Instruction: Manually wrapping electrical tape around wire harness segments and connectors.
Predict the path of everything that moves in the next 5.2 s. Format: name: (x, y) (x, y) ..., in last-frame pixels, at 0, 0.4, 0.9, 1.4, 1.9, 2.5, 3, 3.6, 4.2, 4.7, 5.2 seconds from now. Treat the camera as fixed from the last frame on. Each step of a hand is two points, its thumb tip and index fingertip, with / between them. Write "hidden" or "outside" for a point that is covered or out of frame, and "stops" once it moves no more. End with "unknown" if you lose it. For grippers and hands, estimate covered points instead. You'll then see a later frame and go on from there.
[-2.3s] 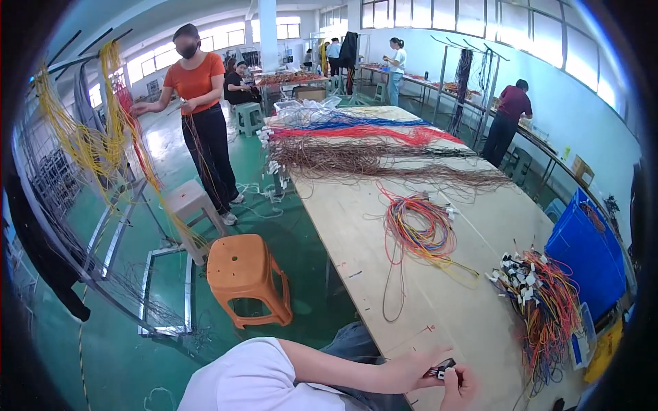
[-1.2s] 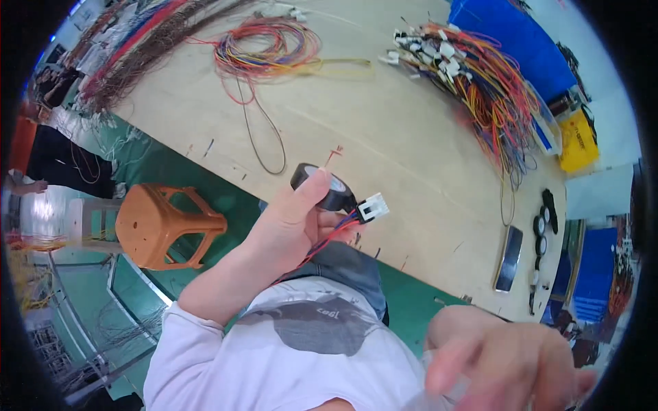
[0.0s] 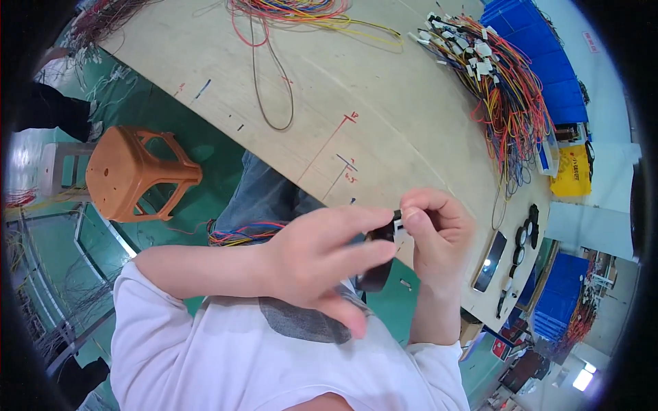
black electrical tape roll: (376, 269) (376, 231) (375, 193) (363, 242) (340, 219) (360, 221) (326, 221) (368, 238) (332, 277) (319, 178) (363, 269)
multicolored wire harness with white connectors: (257, 232) (363, 230) (392, 241) (364, 217) (331, 189) (338, 225) (374, 240) (385, 235) (328, 249) (356, 235) (396, 240)
left hand: (375, 321)/(394, 241) (379, 245)/(366, 229) (400, 221)/(392, 223) (363, 226)/(358, 203) (328, 201)/(326, 188) (364, 248)/(358, 183) (355, 268)/(364, 192) (356, 269)/(381, 211) (332, 334)/(376, 255) (328, 184)/(336, 184) (359, 253)/(358, 236)
right hand: (410, 213)/(414, 203) (408, 222)/(415, 216) (379, 251)/(397, 230) (376, 180)/(381, 187) unknown

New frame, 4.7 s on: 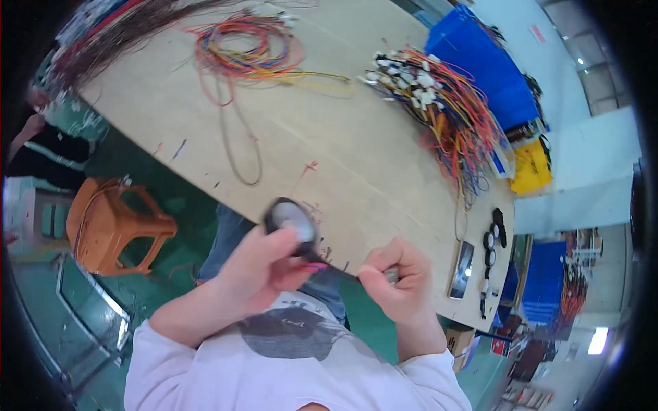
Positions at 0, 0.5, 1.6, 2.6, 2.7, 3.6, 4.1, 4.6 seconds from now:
black electrical tape roll: (291, 225) (338, 294) (327, 225) (277, 258) (298, 315) (280, 205) (317, 239) (261, 293)
multicolored wire harness with white connectors: (327, 267) (361, 266) (314, 255) (335, 273) (343, 281) (320, 259) (327, 259) (338, 265)
left hand: (299, 229)/(306, 228) (333, 282)/(329, 268) (330, 256)/(310, 205) (296, 286)/(307, 243) (302, 342)/(312, 300) (311, 239)/(271, 173) (325, 300)/(305, 226) (279, 347)/(278, 252)
right hand: (363, 273)/(376, 275) (341, 280)/(344, 259) (368, 253)/(370, 251) (413, 254)/(405, 258) (413, 253)/(406, 259) (396, 256)/(388, 260) (420, 226)/(403, 243) (434, 209)/(419, 224)

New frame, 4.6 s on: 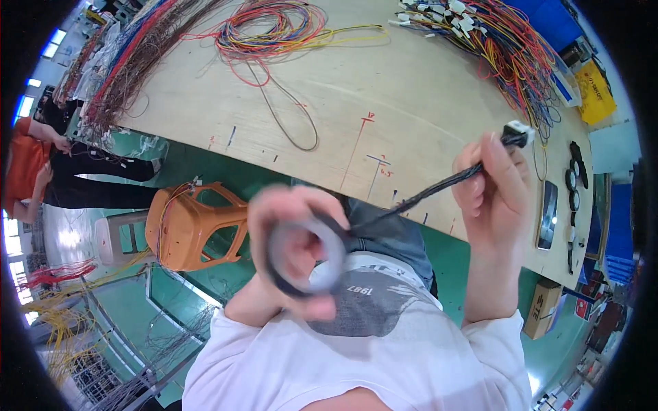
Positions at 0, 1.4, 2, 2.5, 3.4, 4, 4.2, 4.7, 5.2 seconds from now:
black electrical tape roll: (305, 255) hidden (395, 261) (398, 253) (332, 176) (339, 217) (336, 198) (352, 223) (332, 232)
multicolored wire harness with white connectors: (391, 213) (360, 196) (321, 245) (303, 244) (255, 272) (275, 259) (303, 241) (263, 257) (260, 263)
left hand: (330, 314)/(321, 208) (320, 224)/(318, 220) (306, 230)/(303, 230) (318, 234)/(321, 239) (232, 316)/(262, 319) (274, 278)/(285, 283) (312, 241)/(318, 248) (213, 254)/(186, 208) (231, 249)/(203, 199)
right hand: (496, 132)/(484, 154) (346, 234)/(341, 220) (403, 264)/(402, 268) (416, 252)/(409, 254) (321, 193)/(322, 177) (325, 226)/(323, 211) (338, 220)/(327, 214) (356, 241)/(361, 212) (340, 250)/(341, 216)

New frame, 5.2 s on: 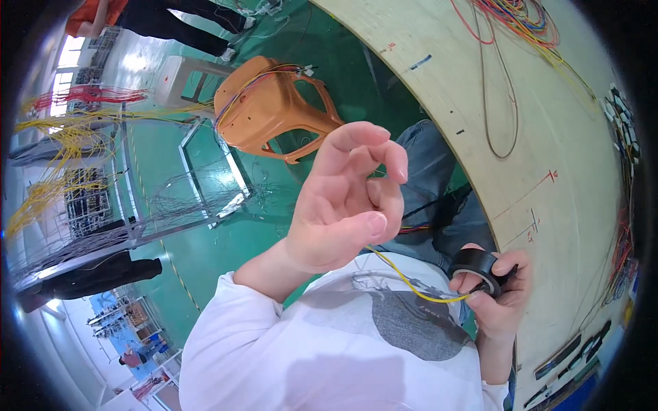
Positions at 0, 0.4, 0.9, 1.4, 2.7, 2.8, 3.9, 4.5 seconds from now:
black electrical tape roll: (476, 273) (529, 264) (531, 245) (472, 255) (471, 255) (469, 255) (435, 271) (427, 257)
multicolored wire harness with white connectors: (393, 262) (501, 264) (512, 248) (446, 254) (429, 251) (428, 253) (429, 234) (405, 240)
left hand: (380, 229)/(377, 124) (489, 268)/(499, 255) (507, 254)/(508, 253) (449, 243)/(452, 203) (418, 244)/(427, 193) (415, 245)/(423, 194) (422, 232)/(420, 232) (427, 246)/(425, 247)
right hand: (468, 295)/(498, 269) (515, 274)/(533, 265) (522, 259)/(550, 240) (456, 262)/(475, 239) (453, 261)/(465, 243) (454, 261)/(468, 241) (453, 250)/(440, 241) (437, 239)/(432, 218)

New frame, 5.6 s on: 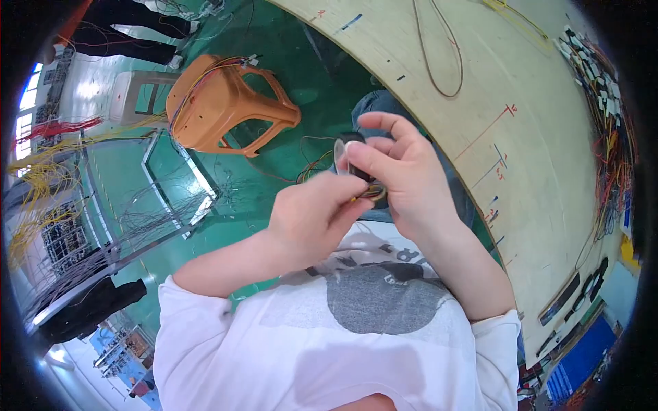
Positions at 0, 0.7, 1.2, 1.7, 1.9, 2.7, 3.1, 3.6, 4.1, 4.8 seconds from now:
black electrical tape roll: (352, 158) (397, 208) (485, 186) (542, 171) (544, 181) stops
multicolored wire harness with white connectors: (365, 192) (341, 169) (364, 189) (350, 198) (355, 192) (372, 164) (331, 153) (235, 105) (237, 125) (361, 103)
left hand: (357, 201)/(355, 190) (394, 197)/(400, 201) (323, 168)/(327, 180) (315, 132)/(327, 130) (389, 158)/(400, 146) (376, 153)/(348, 121) (339, 205)/(330, 217) (275, 112)/(303, 126) (287, 184)/(324, 199) (351, 194)/(330, 213)
right hand: (357, 148)/(364, 128) (389, 218)/(397, 205) (431, 266)/(436, 267) (540, 172)/(549, 158) (536, 219)/(550, 201) (381, 147)/(379, 151) (324, 179)/(332, 170) (270, 93)/(284, 82) outside outside

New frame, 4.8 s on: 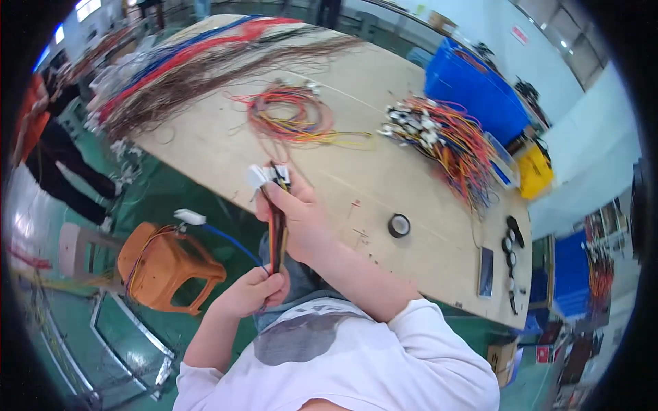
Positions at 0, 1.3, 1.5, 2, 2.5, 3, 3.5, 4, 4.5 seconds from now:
multicolored wire harness with white connectors: (277, 238) (253, 249) (256, 239) (238, 235) (258, 243) (196, 244) (221, 231) (237, 261) (140, 275)
left hand: (285, 276)/(280, 291) (212, 248)/(223, 255) (159, 298)/(205, 264) (241, 243)/(240, 264) (249, 218)/(253, 233) (138, 228)/(156, 232) (222, 233)/(226, 244) (252, 281)/(253, 294) (97, 257)/(102, 268)
right hand: (272, 184)/(268, 167) (266, 242)/(295, 260) (291, 238)/(336, 246) (330, 259)/(347, 266) (322, 263)/(335, 271) (262, 286)/(269, 281) (253, 269)/(265, 262) (258, 286)/(268, 282) (340, 223)/(356, 230)

